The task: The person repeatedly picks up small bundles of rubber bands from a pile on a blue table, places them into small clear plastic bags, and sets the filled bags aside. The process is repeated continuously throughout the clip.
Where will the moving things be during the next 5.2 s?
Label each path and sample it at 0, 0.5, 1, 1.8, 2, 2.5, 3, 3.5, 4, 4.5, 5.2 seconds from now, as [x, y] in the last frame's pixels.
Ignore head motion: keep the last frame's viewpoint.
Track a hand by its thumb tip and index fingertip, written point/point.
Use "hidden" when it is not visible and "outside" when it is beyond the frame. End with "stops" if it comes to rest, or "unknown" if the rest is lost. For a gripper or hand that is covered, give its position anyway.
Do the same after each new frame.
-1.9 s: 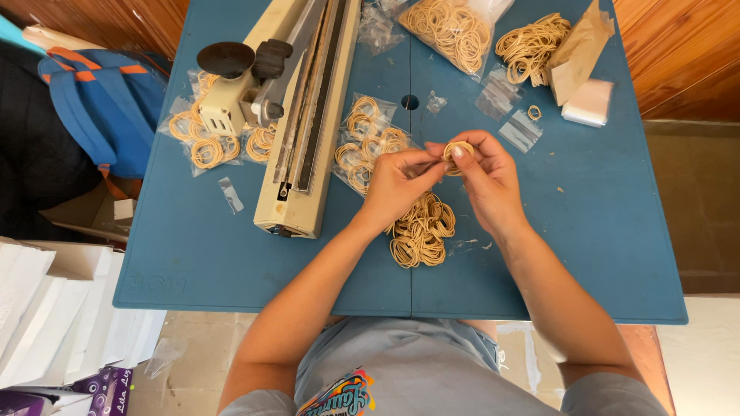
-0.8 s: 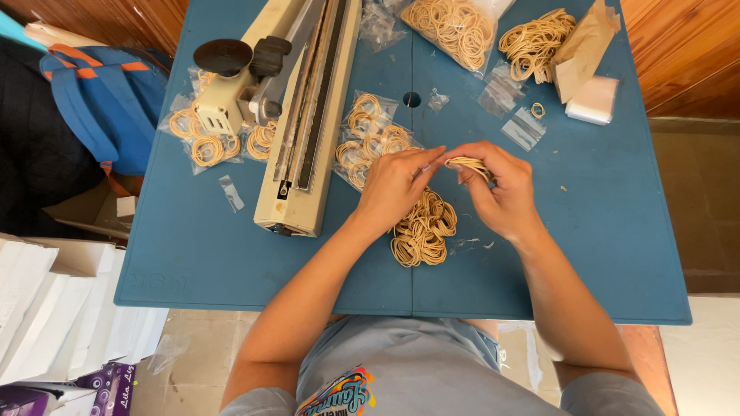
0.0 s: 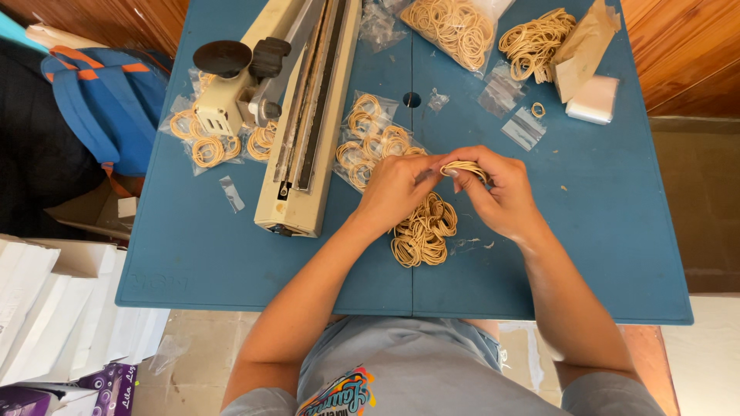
bundle of tan rubber bands: [464, 169] [456, 180] [453, 171] [454, 170] [449, 168] [436, 173] [427, 175] [436, 174] [431, 176] [412, 163] [424, 167]
small clear plastic bag: [428, 174] [428, 179] [424, 171] [428, 176] [428, 175] [433, 175] [429, 177] [438, 175] [434, 176] [415, 156] [424, 164]
left hand: [439, 173]/[449, 161] [441, 184]/[449, 158] [443, 177]/[448, 152] [453, 186]/[456, 162] [452, 182]/[454, 160] [453, 181]/[456, 161] [452, 175]/[455, 154] [454, 193]/[456, 155] [453, 171]/[457, 154] [422, 145]/[423, 140] [377, 141]/[384, 120]
right hand: [450, 167]/[442, 161] [448, 173]/[438, 168] [450, 182]/[444, 159] [448, 172]/[449, 159] [456, 175]/[452, 159] [447, 172]/[448, 154] [440, 183]/[440, 161] [450, 163]/[445, 157] [451, 162]/[448, 156] [470, 143]/[472, 135] [444, 187]/[439, 185]

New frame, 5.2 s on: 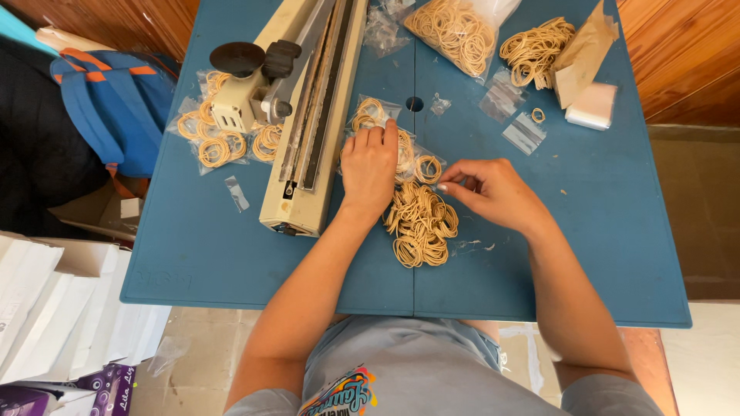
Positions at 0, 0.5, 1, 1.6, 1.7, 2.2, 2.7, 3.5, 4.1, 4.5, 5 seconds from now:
bundle of tan rubber bands: hidden [444, 223] [442, 221] [448, 205] [451, 201] [457, 195] [460, 197] [471, 190] [464, 182] [459, 174] [456, 173]
left hand: [383, 143]/[390, 122] [390, 142]/[392, 125] [446, 171]/[442, 170] [444, 187]/[442, 183] [444, 187]/[445, 183] [438, 192]/[450, 181] [444, 193]/[453, 177] [436, 194]/[443, 177] [444, 190]/[443, 159] [446, 165]/[444, 152] [451, 173]/[453, 161]
right hand: [448, 188]/[443, 186] [454, 219]/[454, 221] [448, 231]/[460, 214] [461, 207]/[462, 194] [461, 201]/[457, 189] [463, 194]/[457, 191] [455, 193]/[454, 195] [468, 185]/[466, 186] [456, 180]/[452, 175] [458, 172]/[453, 162] [458, 169]/[454, 144]

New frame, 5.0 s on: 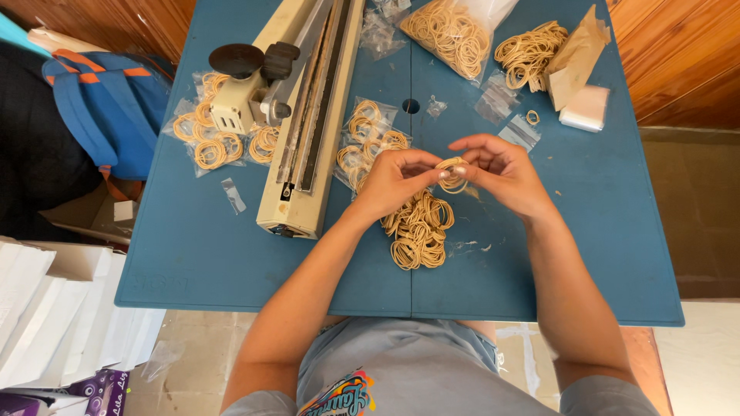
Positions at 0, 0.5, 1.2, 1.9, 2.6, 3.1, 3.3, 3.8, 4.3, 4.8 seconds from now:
bundle of tan rubber bands: [452, 174] [520, 137] [525, 150] [529, 161] [492, 172] [491, 172] [493, 178] [482, 161] [479, 163] [479, 167]
small clear plastic bag: [520, 133] [520, 133] [521, 132] [479, 133] [451, 175] [448, 175] [443, 170] stops
left hand: [447, 175]/[449, 163] [443, 174]/[448, 161] [409, 143]/[410, 136] [432, 158]/[430, 142] [453, 186]/[450, 147] [447, 179]/[449, 167] [447, 175]/[447, 164] [445, 171]/[441, 160] [446, 173]/[441, 162] [449, 178]/[447, 164]
right hand: [454, 171]/[451, 146] [521, 135]/[525, 124] [517, 151]/[517, 146] [502, 140]/[501, 133] [459, 185]/[461, 174] [457, 176]/[462, 172] [470, 140]/[470, 163] [466, 175]/[465, 151] [464, 176]/[463, 159] [462, 179]/[460, 161]

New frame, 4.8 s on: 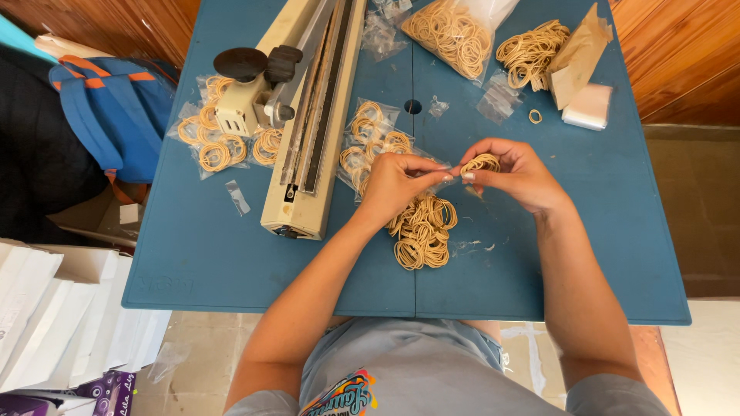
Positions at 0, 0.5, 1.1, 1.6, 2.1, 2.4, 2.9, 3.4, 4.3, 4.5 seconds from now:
bundle of tan rubber bands: [481, 166] [476, 168] [474, 168] [469, 172] [458, 166] [454, 167] [450, 162] [445, 161] [431, 160] [427, 164]
small clear plastic bag: [443, 173] [442, 175] [442, 179] [438, 178] [430, 173] [429, 172] [431, 165] stops
left hand: [451, 178]/[448, 164] [452, 179]/[453, 165] [453, 178]/[454, 161] [454, 181]/[455, 162] [445, 166]/[446, 155] [448, 168]/[448, 154] [454, 179]/[447, 144] [453, 173]/[446, 138] [440, 156]/[440, 142] [439, 151]/[441, 140]
right hand: [464, 179]/[462, 161] [457, 182]/[454, 166] [459, 180]/[453, 170] [453, 186]/[455, 178] [465, 167]/[452, 158] [466, 163]/[453, 164] [461, 168]/[450, 158] [460, 163]/[456, 153] [445, 160]/[443, 146] [436, 168]/[438, 153]

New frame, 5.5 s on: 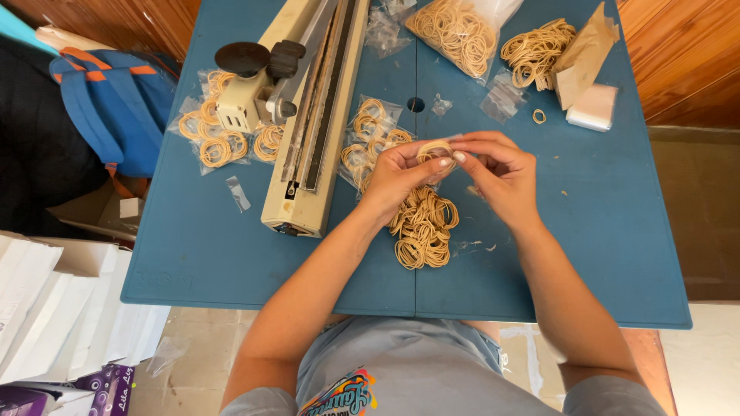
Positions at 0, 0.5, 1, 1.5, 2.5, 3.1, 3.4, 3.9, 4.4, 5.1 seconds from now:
small clear plastic bag: [436, 156] [436, 160] [434, 156] [444, 152] [431, 140] stops
small clear plastic bag: [504, 95] [504, 95] [504, 95] [504, 95] [504, 95] [497, 94] [504, 106] [496, 110] [461, 144] [449, 147]
small clear plastic bag: [498, 107] [498, 107] [498, 107] [498, 107] [498, 107] [498, 107] [495, 110] [486, 118] [488, 112] [488, 112]
left hand: [449, 163]/[446, 143] [455, 168]/[453, 144] [448, 156]/[448, 142] [439, 145]/[437, 125] [405, 128]/[404, 120] [417, 136]/[414, 126] [417, 137]/[416, 129] [432, 154]/[425, 140] [451, 177]/[435, 135] [437, 160]/[435, 150]
right hand: [455, 153]/[454, 147] [452, 160]/[447, 150] [454, 157]/[454, 149] [459, 149]/[465, 140] [435, 159]/[437, 147] [480, 126]/[493, 115] [499, 126]/[499, 116] [509, 129]/[516, 117] [471, 153]/[470, 141] [458, 157]/[469, 145]

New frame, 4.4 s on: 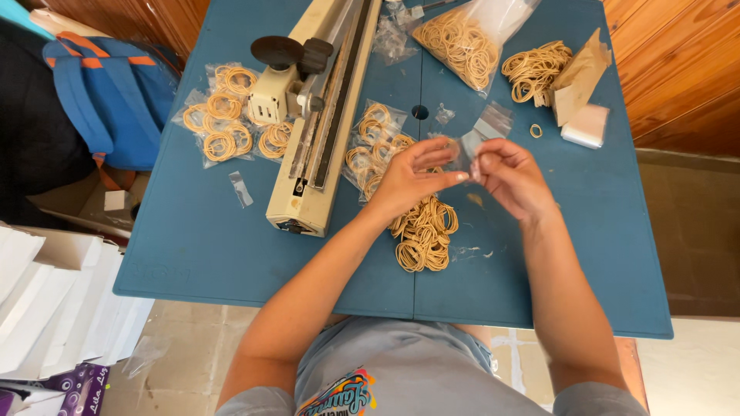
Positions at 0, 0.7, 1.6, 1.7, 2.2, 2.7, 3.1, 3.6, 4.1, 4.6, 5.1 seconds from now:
small clear plastic bag: [472, 151] [463, 153] [466, 156] [467, 155] [469, 158] [463, 164] [455, 174] [450, 172] [449, 171] [449, 172] [453, 177]
bundle of tan rubber bands: hidden hidden hidden hidden hidden hidden [449, 216] [449, 216] [445, 205] [478, 171] [476, 162]
left hand: [464, 182]/[447, 141] [449, 164]/[448, 155] [450, 165]/[449, 154] [450, 164]/[449, 155] [458, 170]/[459, 156] [443, 181]/[464, 141] [437, 162]/[447, 146] [433, 164]/[440, 145] [436, 164]/[440, 144] [437, 163]/[443, 145] [465, 187]/[464, 164]
right hand: [479, 160]/[479, 149] [468, 164]/[479, 153] [476, 164]/[480, 155] [476, 160]/[482, 148] [474, 166]/[470, 152] [469, 165]/[442, 154] [468, 186]/[446, 169] [454, 209]/[451, 204] [437, 194]/[438, 191] [486, 158]/[482, 158] [486, 153]/[482, 150]

